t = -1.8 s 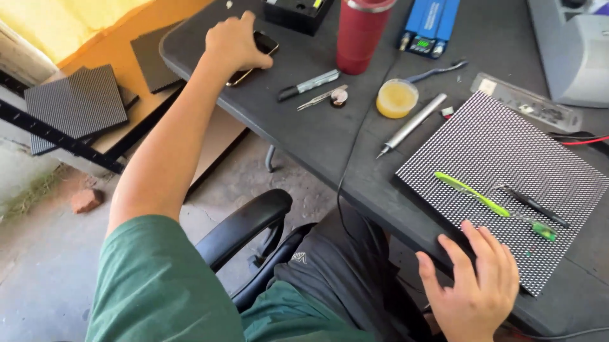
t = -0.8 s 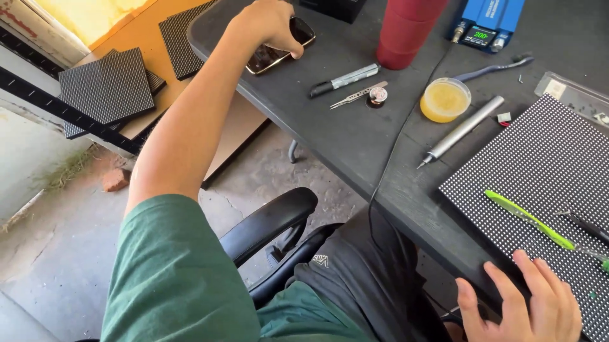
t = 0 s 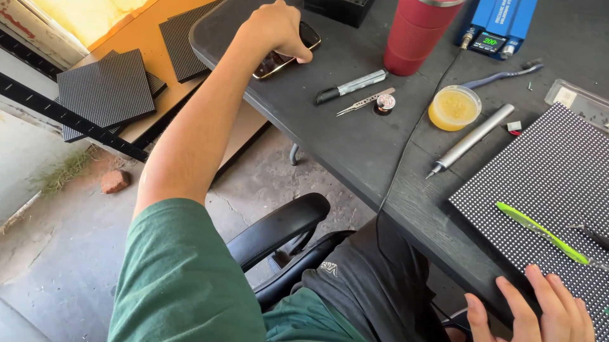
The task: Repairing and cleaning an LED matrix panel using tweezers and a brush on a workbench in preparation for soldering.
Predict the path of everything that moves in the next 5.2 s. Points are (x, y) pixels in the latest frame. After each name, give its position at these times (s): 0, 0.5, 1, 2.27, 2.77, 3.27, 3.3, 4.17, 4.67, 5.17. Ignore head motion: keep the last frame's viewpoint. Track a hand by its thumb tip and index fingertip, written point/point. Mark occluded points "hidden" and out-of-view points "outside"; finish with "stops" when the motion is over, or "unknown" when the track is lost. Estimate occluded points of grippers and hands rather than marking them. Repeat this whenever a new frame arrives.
green toothbrush: (563, 246) (563, 246) (563, 246) (563, 246) (563, 246) (563, 246) (563, 246) (575, 227) (557, 217) (557, 217)
black tweezers: (599, 237) (599, 237) (599, 237) (599, 237) (599, 237) (599, 237) (599, 237) (599, 237) (599, 237) outside
left hand: (303, 62)/(289, 48) (302, 61)/(288, 47) (312, 56)/(294, 41) outside outside outside/(596, 341) outside/(599, 340) outside outside outside

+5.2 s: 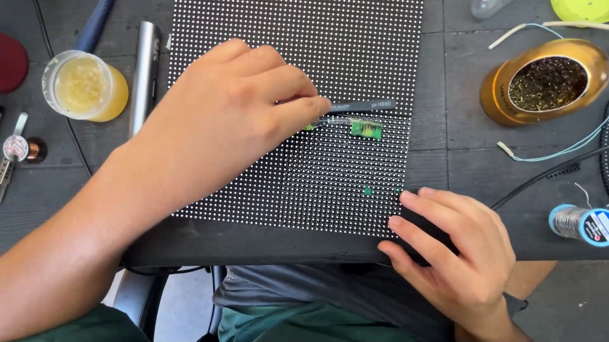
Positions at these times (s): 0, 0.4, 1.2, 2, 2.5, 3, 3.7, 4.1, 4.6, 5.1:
black tweezers: (343, 107) (349, 102) (322, 190) (313, 208) (292, 220) (297, 220) stops
left hand: (299, 111)/(320, 106) (299, 104)/(328, 81) (332, 189)/(348, 192) (309, 190)/(320, 189) (306, 193)/(299, 194) (303, 197)/(303, 193) (302, 197)/(300, 194) stops
right hand: (385, 241)/(394, 223) (382, 244)/(390, 222) (368, 247)/(380, 220) (358, 248)/(369, 219) stops

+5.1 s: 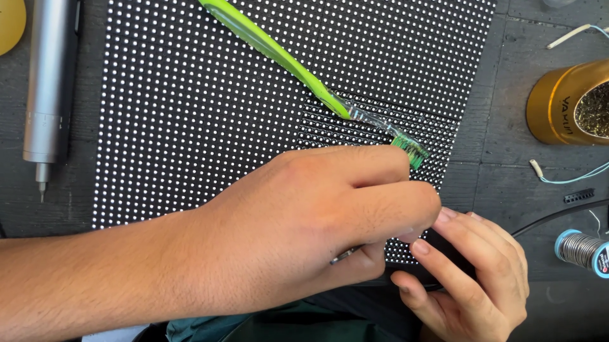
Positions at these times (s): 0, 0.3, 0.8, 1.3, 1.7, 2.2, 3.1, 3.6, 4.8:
black tweezers: (344, 255) (345, 259) (345, 254) (350, 256) (341, 266) (341, 264) (341, 262) (340, 264) (337, 266)

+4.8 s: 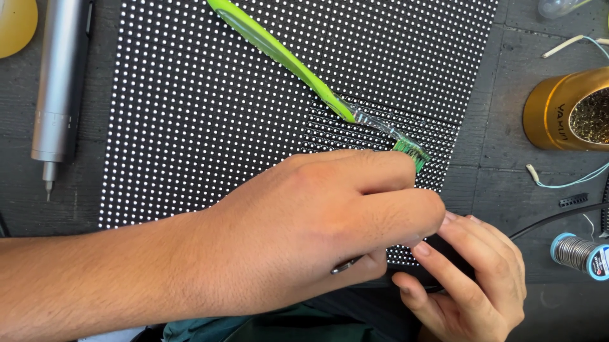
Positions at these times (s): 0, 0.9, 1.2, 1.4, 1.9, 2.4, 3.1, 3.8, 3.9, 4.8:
black tweezers: (345, 265) (342, 265) (343, 264) (341, 266) (344, 262) (344, 265) (346, 265) (343, 277) (345, 276) (342, 286)
left hand: (374, 242)/(388, 238) (373, 238)/(389, 239) (368, 242)/(385, 239) (371, 242)/(387, 239) (368, 241)/(385, 237) (373, 243)/(388, 239) (375, 242)/(388, 242) (391, 248)/(399, 243) (392, 251)/(399, 242) (401, 262)/(395, 253)

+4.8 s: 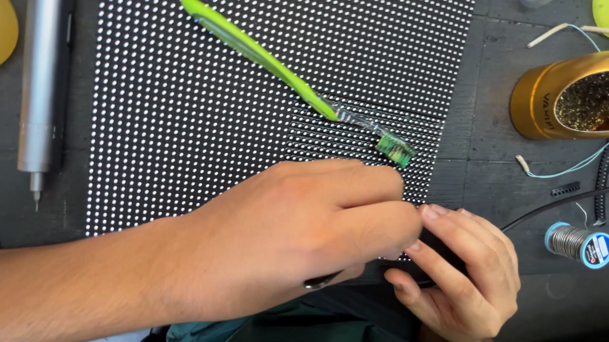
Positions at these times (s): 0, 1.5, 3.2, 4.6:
black tweezers: (323, 280) (360, 287) outside (357, 326)
left hand: (380, 254)/(374, 246) (449, 238)/(428, 248) outside (439, 274)/(431, 272)
right hand: (394, 279)/(413, 245) (418, 275)/(431, 240) (396, 272)/(413, 254) (425, 290)/(440, 254)

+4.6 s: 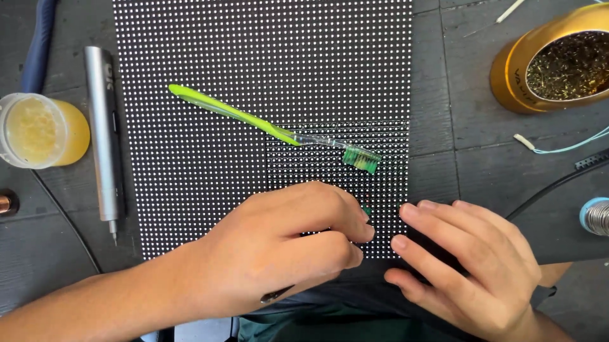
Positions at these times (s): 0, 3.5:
black tweezers: (277, 294) (264, 331)
left hand: (354, 251)/(346, 251) (278, 330)/outside
right hand: (389, 272)/(397, 238) (357, 311)/(359, 301)

